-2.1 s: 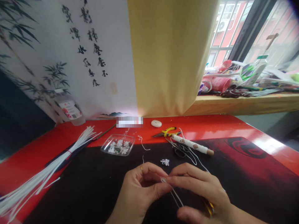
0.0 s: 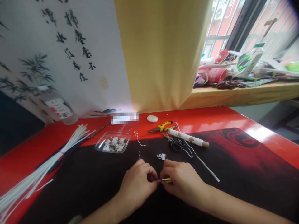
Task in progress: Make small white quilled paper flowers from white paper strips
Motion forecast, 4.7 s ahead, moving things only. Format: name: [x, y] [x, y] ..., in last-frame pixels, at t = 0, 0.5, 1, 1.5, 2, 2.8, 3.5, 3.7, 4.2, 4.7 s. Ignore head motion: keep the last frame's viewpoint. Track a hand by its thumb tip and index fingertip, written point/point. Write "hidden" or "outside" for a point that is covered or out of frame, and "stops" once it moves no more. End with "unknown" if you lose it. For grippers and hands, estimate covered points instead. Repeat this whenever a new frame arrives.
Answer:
folded white paper strip: [159, 181] [159, 180] [170, 184] [170, 184] [170, 184] [170, 184] [170, 184] [170, 184] [169, 183] [170, 163]
yellow tweezers: [168, 180] [166, 177] [174, 148] hidden hidden hidden [196, 154] stops
short white string: [138, 141] [138, 141] [138, 141] [139, 140] [163, 167] [157, 158] [156, 140] [140, 152] [137, 144] [137, 144]
left hand: [154, 182]/[158, 182] [154, 181]/[157, 180] [139, 143]/[140, 143] [141, 127]/[140, 125] [161, 143]/[161, 147] [158, 139]/[162, 145] [155, 142]/[155, 145] [149, 142]/[148, 144] [162, 196]/[165, 180] [158, 163]/[160, 165]
right hand: [168, 182]/[164, 182] [166, 180]/[163, 178] [175, 150]/[170, 146] [188, 147]/[179, 143] [159, 149]/[151, 140] [161, 145]/[157, 142] [182, 116]/[181, 120] [194, 106]/[193, 109] [180, 132]/[180, 135] [176, 136]/[174, 137]

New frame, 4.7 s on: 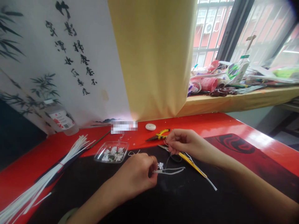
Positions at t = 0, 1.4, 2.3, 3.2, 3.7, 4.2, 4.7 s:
folded white paper strip: [166, 172] [175, 172] [162, 157] [158, 153] [158, 154] stops
thin white thread: [168, 158] [177, 192] stops
left hand: [155, 173]/[156, 174] [163, 174]/[166, 174] [157, 149]/[162, 147] [156, 151]/[156, 152] [160, 156]/[160, 151] [158, 155]/[158, 151] [160, 156]/[161, 152]
right hand: [170, 145]/[167, 145] [167, 151]/[160, 152] [158, 152]/[156, 165] [162, 155]/[159, 166] [165, 153]/[161, 165] [162, 158]/[158, 155] [165, 160]/[160, 159]

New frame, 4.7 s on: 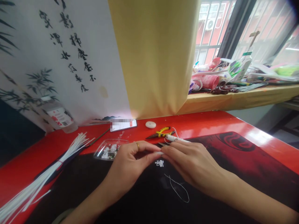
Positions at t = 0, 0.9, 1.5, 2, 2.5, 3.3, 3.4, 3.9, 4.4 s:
folded white paper strip: [161, 153] [149, 192] [147, 191] [149, 192] [149, 191] [159, 169] [163, 163] [162, 157] [164, 160]
left hand: [161, 154]/[163, 149] [147, 191]/[150, 193] [145, 193]/[147, 190] [144, 192]/[147, 194] [143, 192]/[147, 193] [155, 171]/[157, 173] [156, 168]/[157, 170] [150, 162]/[151, 166] [148, 165]/[153, 165]
right hand: [166, 157]/[161, 157] [153, 190]/[153, 192] [154, 190]/[155, 195] [155, 190]/[154, 191] [155, 189]/[152, 189] [165, 169]/[160, 170] [167, 161]/[162, 160] unknown

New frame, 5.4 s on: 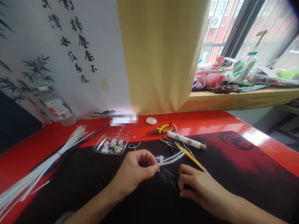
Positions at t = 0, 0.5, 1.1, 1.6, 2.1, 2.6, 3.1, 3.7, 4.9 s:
folded white paper strip: [170, 159] [171, 163] [181, 188] [180, 187] [176, 183] [168, 162] [175, 172] [163, 174] [154, 158]
left hand: [157, 167]/[156, 168] [162, 170]/[158, 171] [168, 194]/[165, 188] [165, 188]/[167, 187] [164, 185]/[166, 183] [154, 166]/[156, 170] [157, 173]/[158, 176] [157, 174]/[162, 177] [150, 160]/[152, 163]
right hand: [183, 192]/[183, 193] [176, 163]/[180, 172] [167, 157]/[165, 174] [175, 161]/[164, 161] [175, 168]/[166, 170] [181, 184]/[182, 193] [164, 180]/[165, 189] [171, 163]/[174, 174] [164, 159]/[164, 163]

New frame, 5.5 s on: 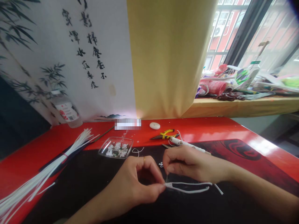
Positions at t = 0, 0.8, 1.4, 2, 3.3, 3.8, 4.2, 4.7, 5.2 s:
folded white paper strip: [183, 187] [181, 186] [159, 143] [166, 147] [164, 152] [164, 148] [166, 150] [151, 152] [170, 162]
thin white thread: [167, 177] [163, 179] hidden hidden [157, 165] [156, 161] [157, 160] [158, 158] [159, 166]
left hand: [162, 185]/[162, 187] [161, 187]/[160, 184] [146, 157]/[149, 158] [159, 161]/[150, 155] [158, 166]/[158, 169] [154, 164]/[153, 169] [154, 162]/[155, 169] [156, 162]/[156, 169] [155, 167]/[156, 174]
right hand: [169, 167]/[170, 175] [165, 172]/[167, 181] [157, 157]/[153, 162] [160, 159]/[156, 160] [162, 151]/[160, 157] [164, 150]/[160, 155] [165, 147]/[161, 151] [164, 146]/[162, 149] [162, 153]/[160, 158]

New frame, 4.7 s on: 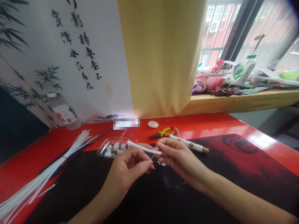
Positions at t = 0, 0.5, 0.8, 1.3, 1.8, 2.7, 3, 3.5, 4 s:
folded white paper strip: [147, 149] [165, 159] [170, 179] [152, 193] [166, 193] [166, 202] [169, 199] stops
thin white thread: [154, 155] [155, 163] [156, 167] [158, 172] [160, 176] [161, 179] [165, 178] hidden hidden
left hand: [152, 160]/[152, 166] [151, 165]/[151, 171] [152, 163]/[156, 168] [156, 167]/[154, 159] [157, 180]/[158, 174] [162, 187]/[159, 185] [163, 187]/[162, 185] stops
right hand: [160, 144]/[158, 147] [158, 150]/[156, 156] [156, 155]/[156, 162] [156, 162]/[153, 155] [169, 170]/[161, 170] [167, 171]/[165, 175] [171, 169]/[165, 167] [165, 178]/[160, 178] [167, 180]/[162, 183]

